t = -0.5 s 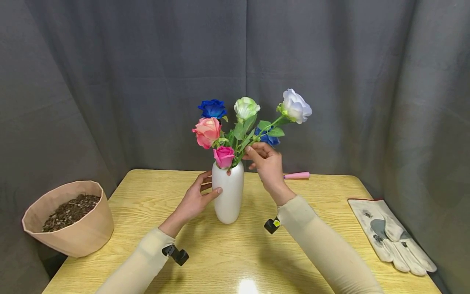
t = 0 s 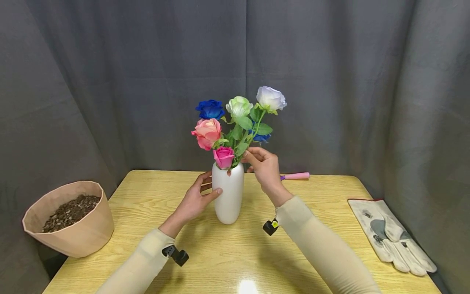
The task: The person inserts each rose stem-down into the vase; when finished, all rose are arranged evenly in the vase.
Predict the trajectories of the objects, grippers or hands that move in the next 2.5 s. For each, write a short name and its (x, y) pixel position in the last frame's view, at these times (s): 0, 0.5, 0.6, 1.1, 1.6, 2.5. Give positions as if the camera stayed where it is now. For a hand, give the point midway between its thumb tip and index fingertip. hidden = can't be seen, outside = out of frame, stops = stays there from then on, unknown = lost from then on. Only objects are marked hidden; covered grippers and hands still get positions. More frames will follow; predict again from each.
pale lavender-white rose: (269, 101) (269, 106) (269, 106) (266, 110) (266, 112) (267, 115)
right hand: (244, 151) (242, 152) (242, 152) (243, 158) (244, 160) (246, 164)

